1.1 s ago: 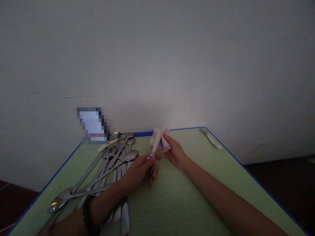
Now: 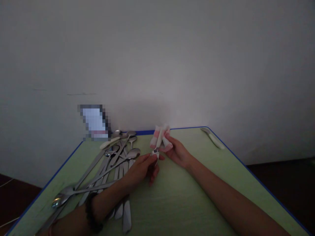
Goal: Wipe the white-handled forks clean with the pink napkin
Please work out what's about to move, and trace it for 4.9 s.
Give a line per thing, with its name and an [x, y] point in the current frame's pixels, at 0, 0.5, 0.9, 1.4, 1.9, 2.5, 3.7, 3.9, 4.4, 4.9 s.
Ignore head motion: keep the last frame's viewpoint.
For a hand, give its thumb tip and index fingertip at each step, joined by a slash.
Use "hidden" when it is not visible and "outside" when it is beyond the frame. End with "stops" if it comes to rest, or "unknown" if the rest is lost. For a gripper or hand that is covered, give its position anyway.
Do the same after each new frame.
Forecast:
left hand: [158, 154]/[162, 158] [159, 154]/[161, 162] stops

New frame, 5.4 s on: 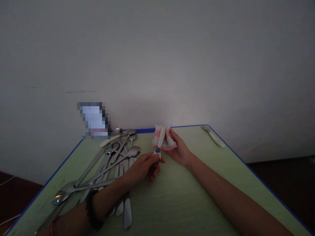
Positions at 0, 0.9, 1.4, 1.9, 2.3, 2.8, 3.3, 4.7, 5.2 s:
white-handled fork: [159, 148] [159, 148] [159, 148] [159, 148] [159, 148] [158, 148] [157, 147] [143, 139] [140, 142]
pink and white napkin: [164, 138] [164, 138] [164, 138] [164, 138] [163, 139] [162, 140] [164, 137] [153, 151] [150, 147]
left hand: [161, 152]/[162, 162] [161, 153]/[162, 162] [161, 153]/[163, 162] [161, 153]/[162, 162] [161, 153]/[162, 162] [161, 154]/[157, 167] [160, 153]/[162, 158] [142, 134]/[142, 139] [136, 134]/[131, 146]
right hand: [168, 128]/[161, 131] [168, 128]/[161, 132] [168, 128]/[161, 131] [167, 129]/[160, 133] [166, 130]/[159, 134] [163, 133]/[158, 137] [166, 129]/[161, 129] [151, 150]/[153, 154] [146, 152]/[146, 148]

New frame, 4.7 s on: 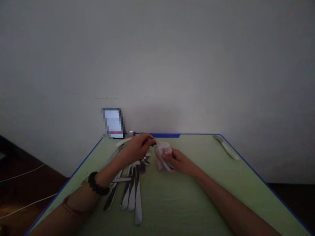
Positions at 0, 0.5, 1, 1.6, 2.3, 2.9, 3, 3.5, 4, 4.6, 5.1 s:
white-handled fork: [156, 144] [152, 146] [160, 155] [167, 148] [166, 149] [167, 149] [167, 149] [166, 149] [166, 149] [164, 153] [167, 153]
pink and white napkin: [164, 156] [161, 152] [171, 145] [171, 144] [169, 144] [174, 141] [173, 142] [173, 143] [171, 141] [168, 145] [174, 140]
left hand: [155, 139]/[154, 144] [149, 139]/[144, 149] [153, 156]/[149, 164] [166, 155]/[163, 164] [166, 153]/[162, 164] [166, 155]/[163, 164] [165, 154]/[162, 164] [165, 154]/[163, 163] [166, 155]/[162, 165] [167, 158]/[162, 169] [167, 158]/[162, 170]
right hand: [162, 155]/[164, 158] [157, 156]/[157, 153] [171, 140]/[171, 148] [178, 136]/[170, 136] [170, 145]/[169, 145] [182, 134]/[174, 133] [182, 134]/[172, 133] [183, 134]/[172, 135] [176, 139]/[174, 138] [170, 147]/[168, 145] [178, 136]/[175, 133]

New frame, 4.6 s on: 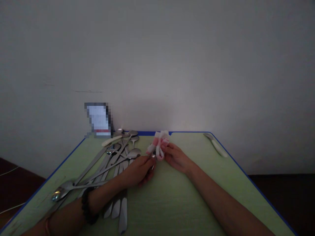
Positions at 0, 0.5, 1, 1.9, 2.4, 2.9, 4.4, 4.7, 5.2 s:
white-handled fork: [154, 153] [157, 152] [157, 148] [153, 146] stops
pink and white napkin: [158, 144] [165, 139] [162, 138] [155, 136] [155, 137] [155, 138] [156, 137] [155, 138] [160, 135]
left hand: [157, 158]/[152, 171] [158, 159]/[151, 171] [158, 152]/[152, 167] [156, 150]/[149, 163] [157, 150]/[148, 163] [159, 151]/[150, 163] [154, 148]/[154, 159] [155, 147]/[151, 159] [155, 150]/[150, 162]
right hand: [161, 146]/[158, 144] [169, 134]/[167, 132] [166, 136]/[161, 136] [159, 132]/[154, 132] [158, 133]/[154, 131] [158, 133]/[154, 132] [158, 133]/[154, 132] [156, 136]/[153, 135] [164, 130]/[161, 129]

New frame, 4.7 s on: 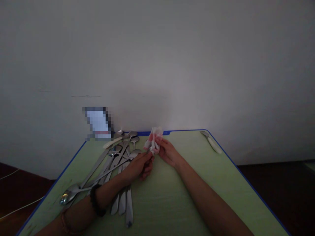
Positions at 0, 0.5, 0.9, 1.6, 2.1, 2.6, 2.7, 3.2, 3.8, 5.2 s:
left hand: [154, 150]/[152, 161] [154, 152]/[151, 163] [155, 152]/[151, 164] [155, 153]/[151, 165] [155, 153]/[151, 165] [156, 153]/[151, 165] [155, 153]/[151, 165] [155, 156]/[150, 166] stops
right hand: [155, 139]/[152, 138] [163, 132]/[160, 131] [159, 134]/[155, 134] [163, 131]/[158, 131] [163, 131]/[158, 131] [159, 133]/[153, 135] [156, 136]/[150, 139] [158, 134]/[153, 136] [159, 133]/[155, 134] [158, 134]/[154, 133]

